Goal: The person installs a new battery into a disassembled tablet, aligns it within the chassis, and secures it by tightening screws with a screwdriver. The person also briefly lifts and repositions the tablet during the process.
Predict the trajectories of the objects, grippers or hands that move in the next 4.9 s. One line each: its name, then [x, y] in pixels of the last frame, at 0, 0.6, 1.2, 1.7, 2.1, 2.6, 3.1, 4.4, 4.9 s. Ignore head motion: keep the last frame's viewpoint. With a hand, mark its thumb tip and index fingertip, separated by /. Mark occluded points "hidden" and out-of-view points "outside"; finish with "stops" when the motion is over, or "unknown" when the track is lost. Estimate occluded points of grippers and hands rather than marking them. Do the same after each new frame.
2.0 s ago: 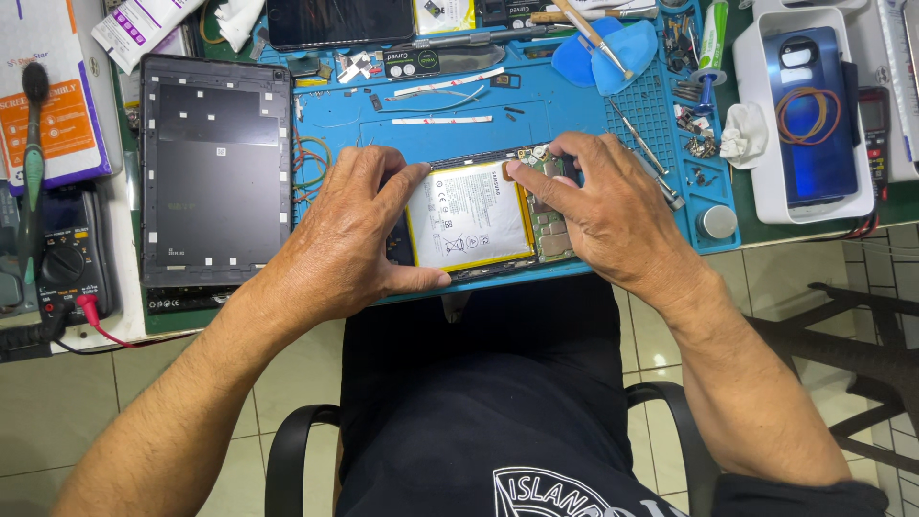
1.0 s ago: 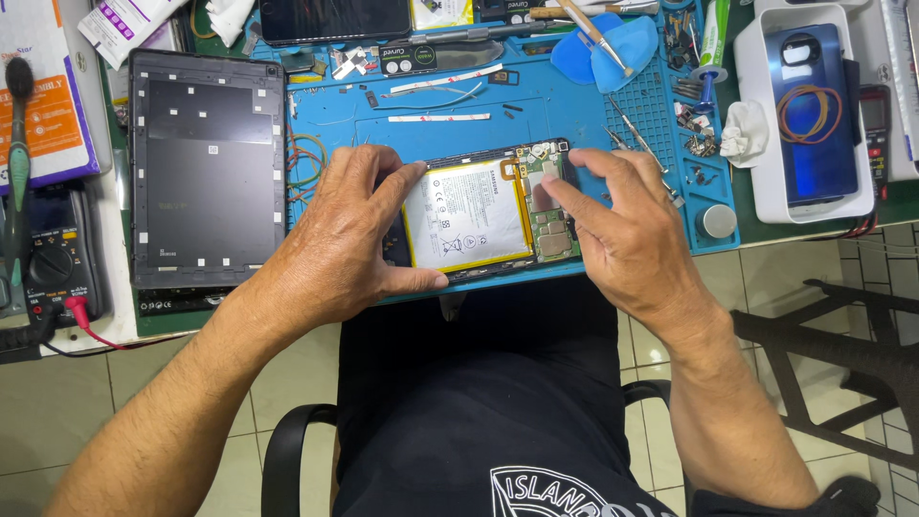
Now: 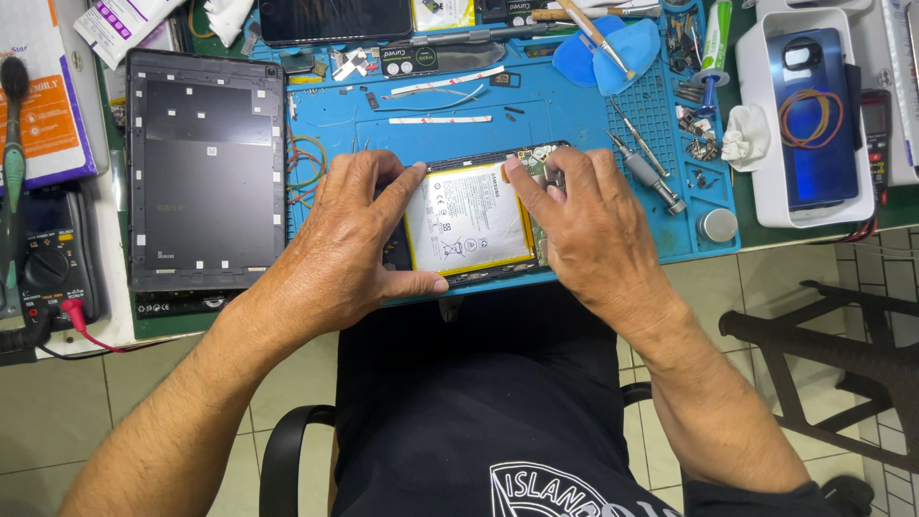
left hand: [442, 294]/[425, 165] [439, 295]/[421, 167] [439, 298]/[420, 166] [437, 301]/[417, 165] [439, 305]/[415, 166] [442, 345]/[410, 210] [476, 264]/[438, 175] [492, 243]/[480, 177] [446, 252]/[419, 185]
right hand: [556, 188]/[516, 158] [556, 197]/[514, 161] [556, 198]/[512, 162] [555, 198]/[513, 161] [556, 199]/[513, 161] [555, 197]/[513, 162] [555, 199]/[512, 162] [492, 246]/[495, 179] [493, 253]/[499, 183]

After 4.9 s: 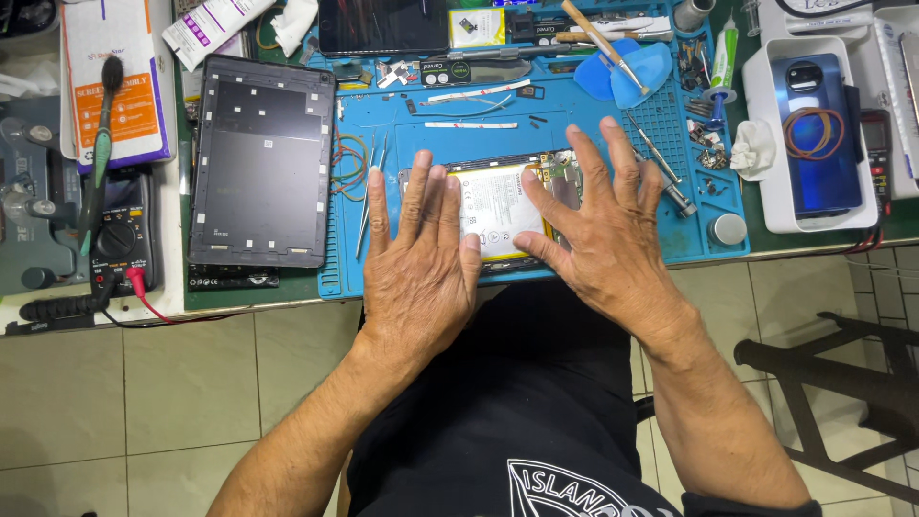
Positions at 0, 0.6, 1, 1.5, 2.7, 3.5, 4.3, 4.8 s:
left hand: [474, 238]/[452, 178] [482, 238]/[468, 184] [490, 236]/[478, 179] [488, 285]/[505, 237] [462, 297]/[466, 251] [541, 279]/[503, 197] [571, 221]/[558, 160] [576, 199]/[555, 163]
right hand: [515, 244]/[523, 180] [524, 221]/[517, 185] [516, 216]/[525, 169] [542, 227]/[524, 170] [591, 254]/[526, 243] [601, 262]/[534, 239] [606, 236]/[544, 229] [637, 255]/[576, 230]

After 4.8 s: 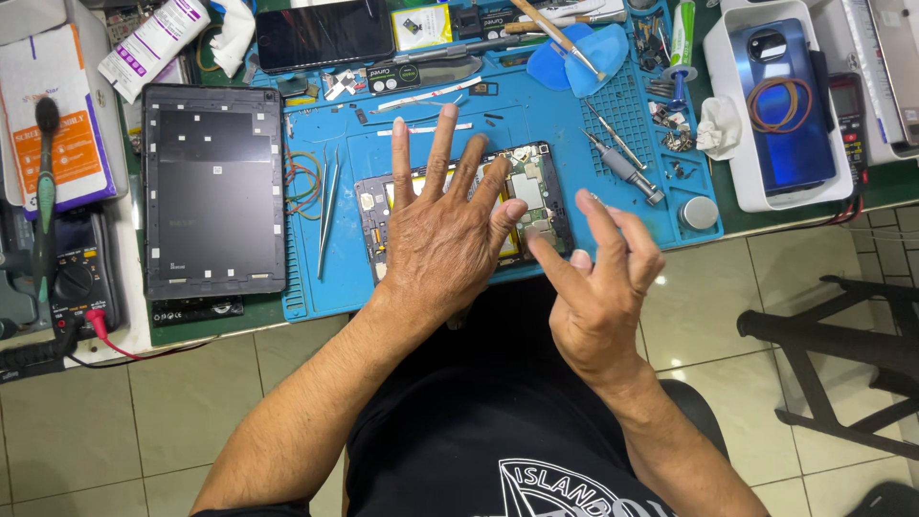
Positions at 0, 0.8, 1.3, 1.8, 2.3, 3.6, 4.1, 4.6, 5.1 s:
left hand: [526, 200]/[504, 163] [440, 191]/[425, 161] [445, 224]/[440, 217] stops
right hand: [592, 254]/[530, 231] [597, 195]/[603, 200] [529, 152]/[519, 138] [509, 159]/[511, 143] [501, 160]/[499, 145] stops

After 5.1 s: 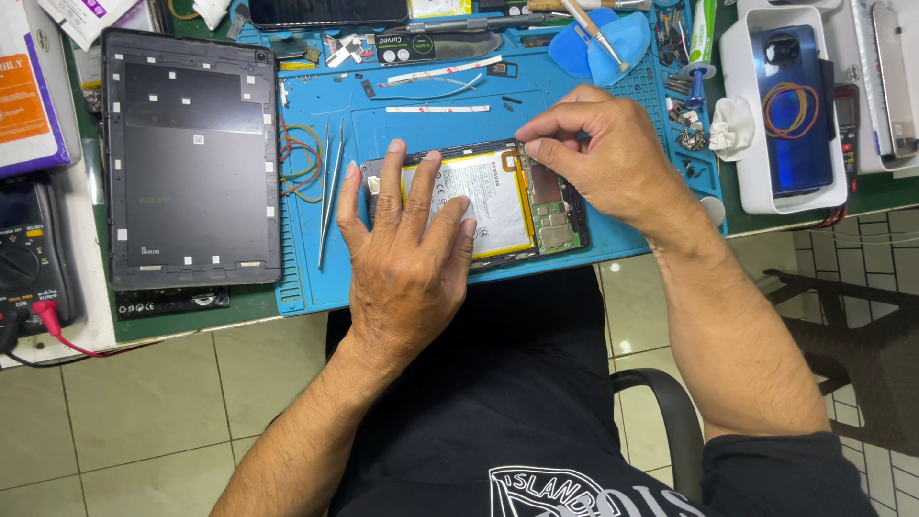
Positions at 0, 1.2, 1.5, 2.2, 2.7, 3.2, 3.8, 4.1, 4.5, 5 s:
white battery with yellow edges: [467, 210] [467, 208] [468, 209] [471, 207] [469, 207] [469, 205] [470, 200] [471, 197] stops
left hand: [468, 216]/[460, 208] [469, 217]/[460, 205] [469, 217]/[460, 205] [548, 221]/[529, 170] [551, 222]/[531, 168] [555, 219]/[533, 163] [556, 216]/[537, 150] stops
right hand: [526, 147]/[517, 133] [527, 155]/[515, 136] [524, 156]/[515, 136] [540, 148]/[516, 140] [543, 148]/[517, 141] [554, 153]/[528, 147] [547, 159]/[528, 144] [554, 152]/[535, 139] [550, 154]/[530, 139] [549, 154]/[527, 137]

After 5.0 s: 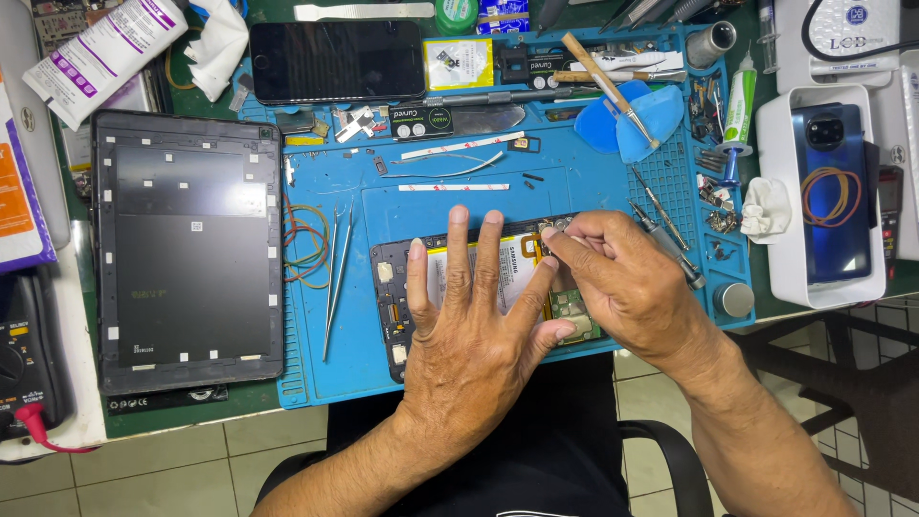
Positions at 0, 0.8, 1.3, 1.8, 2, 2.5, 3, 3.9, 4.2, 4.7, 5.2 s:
white battery with yellow edges: [482, 292] [479, 291] [479, 292] [486, 297] [496, 310] [490, 320] [485, 320] [486, 304] stops
silver precision screwdriver: [671, 250] [671, 250] [671, 250] [671, 250] [679, 255] [686, 284] [714, 268] [654, 182] [626, 239] [615, 242] [612, 246]
left hand: [578, 322]/[554, 255] [578, 322]/[550, 257] [578, 324]/[551, 252] [585, 338]/[542, 280] [555, 338]/[530, 313] [446, 323]/[446, 312] [449, 326]/[445, 316] [452, 317]/[443, 306] [471, 324]/[452, 306] [464, 319]/[447, 306] [576, 350]/[525, 247]
right hand: [570, 247]/[547, 234] [565, 226]/[561, 197] [546, 226]/[545, 226] [739, 215]/[732, 200] [671, 249]/[684, 225] [681, 282]/[685, 259] [674, 266]/[711, 231] [626, 182]/[659, 152] [597, 238]/[623, 228] [591, 241]/[615, 232] [590, 244]/[613, 236]

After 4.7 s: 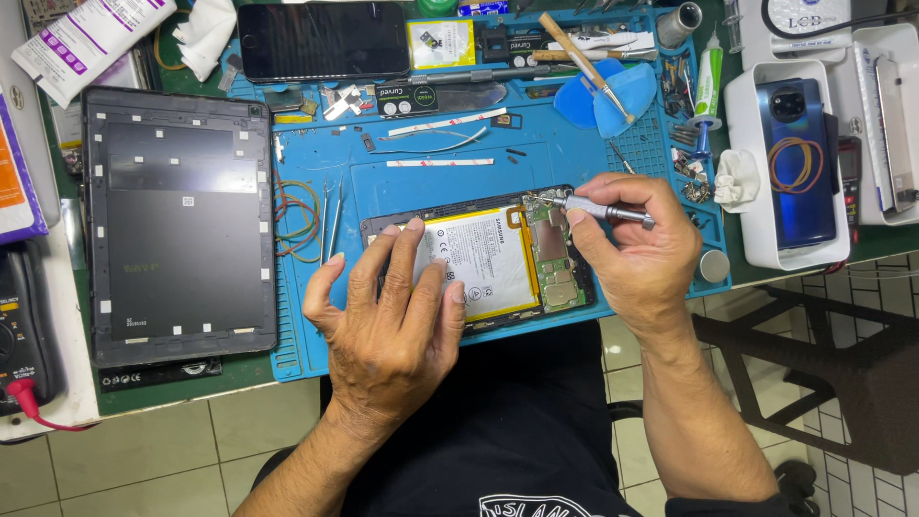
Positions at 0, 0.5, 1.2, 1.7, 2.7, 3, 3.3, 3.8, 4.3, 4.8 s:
silver precision screwdriver: [597, 208] [596, 212] [601, 212] [599, 212] [560, 177] [558, 181] [555, 181] stops
left hand: [455, 282]/[439, 270] [564, 304]/[511, 210] [580, 283]/[525, 198] [570, 272]/[505, 211] [554, 294]/[528, 248] [557, 298]/[526, 256] [557, 302]/[526, 260] [555, 303]/[524, 262] stops
right hand: [575, 208]/[597, 197] [574, 211]/[595, 200] [576, 208]/[597, 199] [576, 208]/[596, 200] [534, 184]/[534, 144] [550, 191]/[511, 138] [524, 172]/[563, 175] [531, 199]/[503, 125] [535, 205]/[513, 140] [547, 197]/[515, 142]

